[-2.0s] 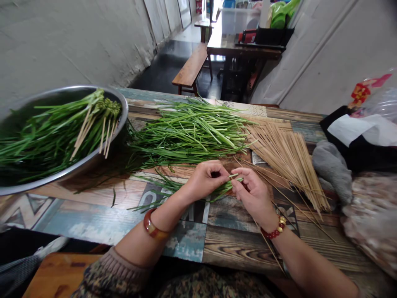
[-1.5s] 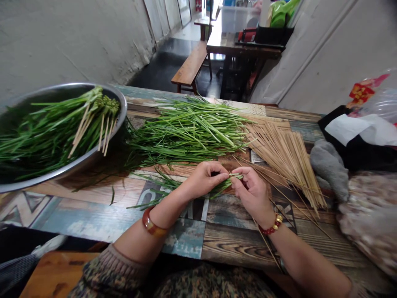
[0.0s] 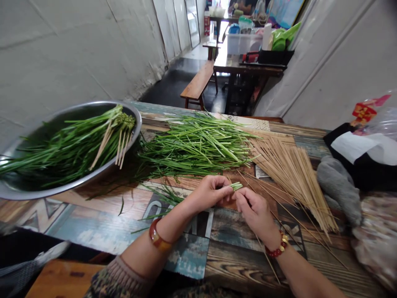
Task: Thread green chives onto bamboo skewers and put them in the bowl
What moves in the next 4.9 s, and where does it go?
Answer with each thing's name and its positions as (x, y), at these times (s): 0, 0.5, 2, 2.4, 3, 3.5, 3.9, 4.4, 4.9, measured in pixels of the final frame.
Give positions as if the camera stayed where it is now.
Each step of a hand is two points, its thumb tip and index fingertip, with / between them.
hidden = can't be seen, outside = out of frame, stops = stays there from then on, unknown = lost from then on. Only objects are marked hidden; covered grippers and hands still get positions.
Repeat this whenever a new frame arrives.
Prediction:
bamboo skewer: (254, 233) (257, 236) (262, 238) (263, 240) (268, 245) (265, 243) (263, 243) (261, 239) (261, 240)
small bunch of green chives: (216, 195) (215, 198) (226, 197) (227, 198) (225, 198) (227, 199) (223, 202) stops
left hand: (238, 190)/(232, 198) (208, 163)/(213, 161) (227, 182)/(229, 183) (227, 183)/(232, 179) (211, 173)/(223, 168) (232, 185)/(233, 186) (227, 180)/(230, 184) (231, 184)/(234, 187) (232, 184)/(232, 187)
right hand: (237, 194)/(234, 202) (235, 193)/(235, 197) (240, 192)/(234, 190) (240, 195)/(234, 190) (244, 193)/(240, 187) (243, 194)/(239, 190) (239, 198)/(235, 194) (240, 195)/(234, 185) (238, 196)/(231, 186)

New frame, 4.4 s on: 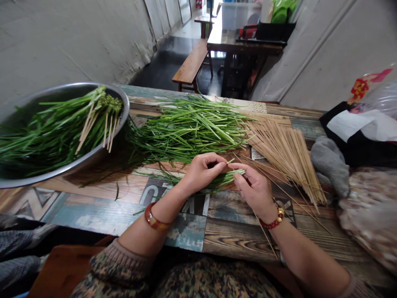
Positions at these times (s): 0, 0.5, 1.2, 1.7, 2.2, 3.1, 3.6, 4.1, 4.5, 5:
bamboo skewer: (254, 214) (254, 214) (254, 214) (254, 214) (254, 214) (252, 213) (254, 222) (255, 223) (254, 216) (254, 215)
small bunch of green chives: (220, 180) (219, 182) (218, 181) (218, 182) (218, 182) (215, 180) (208, 189) (210, 186) (216, 182) (217, 183)
single chive stalk: (226, 163) (226, 164) (226, 163) (226, 164) (228, 164) (229, 171) hidden hidden hidden hidden
single chive stalk: hidden hidden hidden hidden hidden hidden hidden (217, 161) (225, 161) (226, 164)
left hand: (226, 165)/(228, 168) (226, 165)/(226, 168) (225, 165)/(225, 168) (225, 166)/(225, 170) (225, 165)/(227, 168) (231, 173)/(232, 177) (210, 155)/(214, 156) (214, 161)/(214, 164) (224, 165)/(225, 168) (227, 167)/(227, 171)
right hand: (234, 175)/(229, 167) (232, 176)/(226, 168) (232, 176)/(226, 168) (232, 176)/(226, 168) (233, 176)/(232, 159) (232, 174)/(233, 169) (226, 182)/(225, 180) (227, 180)/(224, 177) (232, 176)/(227, 170) (232, 175)/(227, 169)

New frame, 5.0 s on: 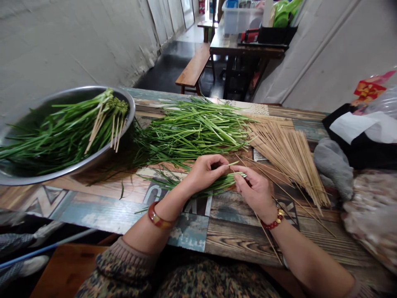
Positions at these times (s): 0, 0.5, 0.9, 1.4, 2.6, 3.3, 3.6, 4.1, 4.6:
small bunch of green chives: (220, 183) (221, 184) (221, 183) (221, 183) (218, 177) (218, 181) (217, 181) (212, 184) (209, 186)
left hand: (229, 168)/(229, 171) (229, 168)/(231, 171) (230, 169)/(229, 172) (230, 168)/(230, 173) (229, 170)/(230, 171) (233, 170)/(225, 181) (233, 173)/(228, 179) (205, 164)/(193, 169) (204, 158)/(203, 159)
right hand: (234, 176)/(229, 169) (235, 176)/(229, 170) (235, 176)/(230, 171) (235, 175)/(231, 168) (233, 176)/(234, 160) (235, 176)/(233, 158) (232, 174)/(231, 168) (235, 175)/(233, 173) (233, 177)/(230, 176)

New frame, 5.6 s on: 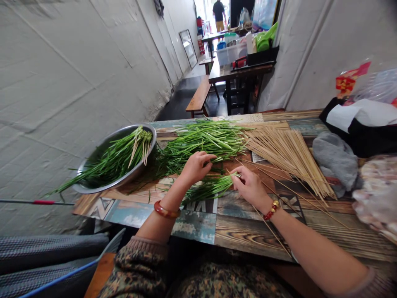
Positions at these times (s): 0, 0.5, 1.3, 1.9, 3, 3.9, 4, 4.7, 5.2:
bamboo skewer: (259, 213) (258, 208) (255, 203) stops
small bunch of green chives: (215, 185) (219, 181) (223, 180) (222, 180) stops
single chive stalk: hidden (225, 158) (224, 160) (228, 163) stops
left hand: (210, 163)/(217, 158) (225, 162)/(224, 164) (224, 163)/(223, 166) (228, 166)/(227, 168) (228, 169)/(229, 172) stops
right hand: (232, 176)/(231, 176) (235, 172)/(234, 171) (235, 170)/(235, 167) (235, 172)/(231, 166) (235, 172)/(232, 167) (233, 174)/(229, 169) stops

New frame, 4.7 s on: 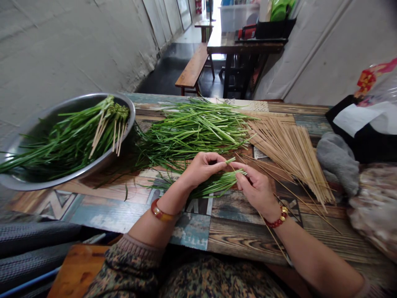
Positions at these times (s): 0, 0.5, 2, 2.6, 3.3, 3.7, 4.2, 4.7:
bamboo skewer: (259, 212) (258, 212) (258, 213) (255, 211) (251, 199) (248, 197) (248, 198) (254, 211)
small bunch of green chives: (220, 182) (219, 182) (218, 183) (218, 183) (211, 176) (212, 177) (216, 181) (215, 182)
left hand: (231, 165)/(229, 169) (232, 167)/(229, 171) (232, 169)/(230, 173) (233, 168)/(230, 175) (226, 161)/(225, 168) (231, 163)/(227, 177) (235, 168)/(228, 181) (222, 162)/(225, 162)
right hand: (237, 174)/(229, 166) (236, 174)/(229, 168) (236, 174)/(233, 161) (234, 172)/(234, 164) (233, 174)/(233, 181) (234, 175)/(233, 182) (233, 175)/(233, 183) (234, 170)/(232, 169)

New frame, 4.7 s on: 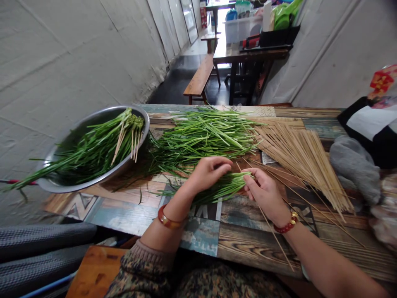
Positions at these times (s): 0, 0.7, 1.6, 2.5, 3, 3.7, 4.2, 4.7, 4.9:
left hand: (231, 167)/(234, 167) (214, 154)/(215, 154) (236, 168)/(238, 170) (235, 167)/(238, 169) (235, 167)/(237, 169) (236, 169)/(235, 171) (239, 172)/(238, 175) (224, 157)/(228, 159) (218, 153)/(220, 153)
right hand: (243, 175)/(241, 174) (243, 177)/(239, 178) (246, 179)/(238, 169) (246, 179)/(236, 168) (246, 179)/(237, 169) (246, 179)/(243, 163) (247, 178)/(246, 168) (246, 178)/(243, 170) (245, 178)/(241, 172)

